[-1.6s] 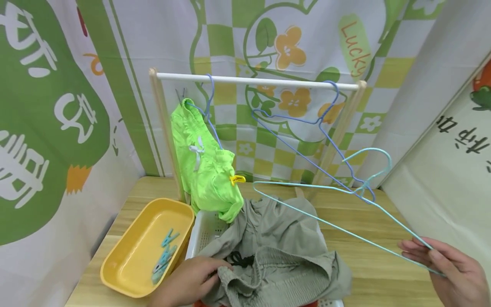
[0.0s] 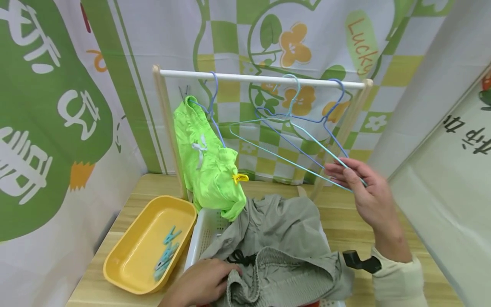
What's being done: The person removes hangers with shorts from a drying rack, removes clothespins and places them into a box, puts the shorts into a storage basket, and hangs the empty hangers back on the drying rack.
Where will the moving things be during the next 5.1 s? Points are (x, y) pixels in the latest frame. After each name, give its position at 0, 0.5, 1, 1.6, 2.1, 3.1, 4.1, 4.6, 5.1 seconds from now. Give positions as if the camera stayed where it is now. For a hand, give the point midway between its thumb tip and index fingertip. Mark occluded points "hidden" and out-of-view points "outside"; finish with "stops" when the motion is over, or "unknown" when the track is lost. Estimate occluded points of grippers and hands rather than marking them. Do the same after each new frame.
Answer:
grey-khaki shorts: (279, 252) (280, 251) (279, 252) (279, 252) (277, 251) (276, 249) (281, 250) (279, 262) (276, 270)
left hand: (246, 277) (233, 274) (258, 254) (267, 218) (262, 212) (259, 211) (272, 213) (271, 252) (252, 264)
right hand: (342, 165) (340, 181) (326, 209) (310, 218) (306, 218) (299, 209) (311, 211) (314, 249) (314, 257)

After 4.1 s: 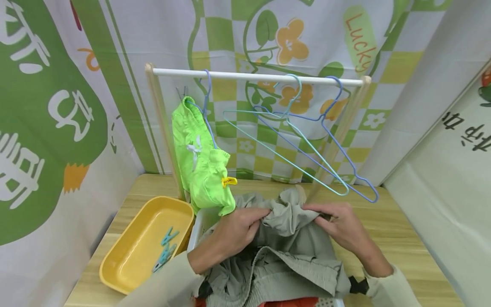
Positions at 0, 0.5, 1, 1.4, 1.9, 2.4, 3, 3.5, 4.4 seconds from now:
grey-khaki shorts: (279, 251) (277, 263) (274, 272) (267, 268) (266, 266) (267, 267) (265, 267) (267, 263) (264, 262)
left hand: (270, 214) (268, 253) (250, 266) (225, 259) (228, 247) (224, 270) (223, 280) (225, 274) (225, 245)
right hand: (309, 211) (313, 249) (312, 258) (310, 257) (316, 252) (319, 271) (301, 280) (298, 257) (303, 241)

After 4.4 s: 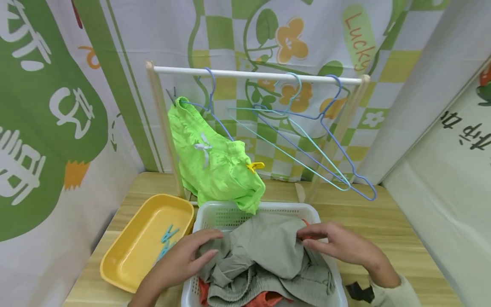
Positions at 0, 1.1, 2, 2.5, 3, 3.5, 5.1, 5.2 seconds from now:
neon green shorts: (213, 161) (213, 161) (213, 162) (216, 165) (224, 161) (236, 163) hidden (281, 202)
blue wire hanger: (213, 114) (213, 114) (211, 114) (210, 115) (219, 106) (233, 103) hidden (293, 125)
left hand: (225, 242) (212, 241) (209, 245) (208, 245) (208, 245) (209, 244) (203, 236) (203, 236)
right hand: (303, 238) (267, 173) (258, 181) (266, 173) (278, 165) (298, 163) unknown

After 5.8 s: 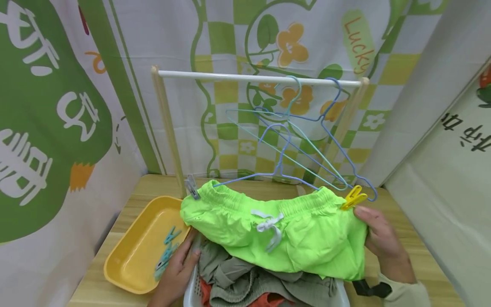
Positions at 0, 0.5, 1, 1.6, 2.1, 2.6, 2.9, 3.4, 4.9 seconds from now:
neon green shorts: (274, 234) (272, 241) (271, 242) (270, 243) (270, 244) (270, 244) (270, 244) hidden (269, 243)
blue wire hanger: (276, 177) (270, 194) (268, 213) (270, 214) (271, 216) (271, 216) (271, 216) hidden (271, 216)
grey clothespin: (192, 188) (192, 188) (192, 188) (195, 230) (194, 235) (193, 234) (177, 232) (152, 233) hidden
left hand: (202, 233) (187, 220) (195, 216) (199, 225) (198, 231) (193, 231) (178, 227) (161, 230) (167, 249)
right hand: (355, 217) (349, 229) (346, 239) (351, 246) stops

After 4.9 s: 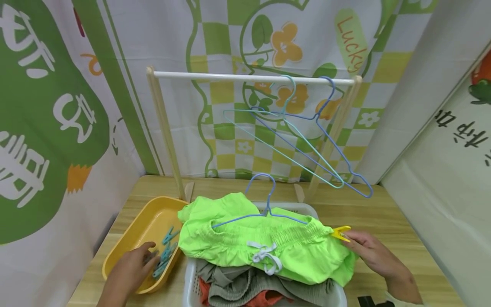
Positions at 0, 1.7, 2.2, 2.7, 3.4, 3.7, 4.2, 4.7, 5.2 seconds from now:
neon green shorts: (266, 241) (251, 234) (251, 234) (251, 234) (252, 233) (250, 231) (272, 245) (265, 243) (265, 243)
yellow clothespin: (341, 233) (341, 233) (345, 244) (344, 238) (344, 230) (320, 227) (272, 221) (184, 207) (151, 243)
left hand: (165, 249) (344, 240) (355, 240) (348, 244) (344, 237) (332, 235) (282, 220) (195, 208) (166, 240)

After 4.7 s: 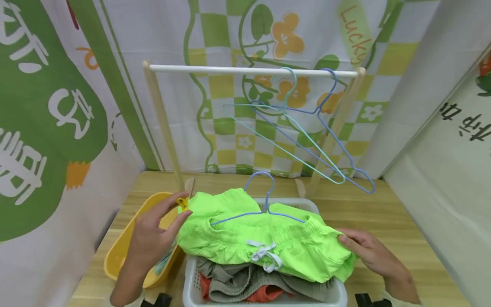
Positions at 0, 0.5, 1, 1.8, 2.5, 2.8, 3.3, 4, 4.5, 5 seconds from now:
blue wire hanger: (266, 211) (266, 212) (267, 212) (266, 213) (265, 215) (267, 214) (266, 215) (268, 216) (270, 218) (253, 205)
yellow clothespin: (183, 204) (151, 239) (149, 251) (148, 249) stops
left hand: (194, 205) (166, 236) (165, 249) (193, 227) (208, 230) (212, 230) (224, 229) (230, 225) (230, 223) (215, 214)
right hand: (336, 236) (336, 236) (335, 236) (337, 236) (335, 235) (337, 236) (339, 236) (335, 230) (323, 231) (337, 227)

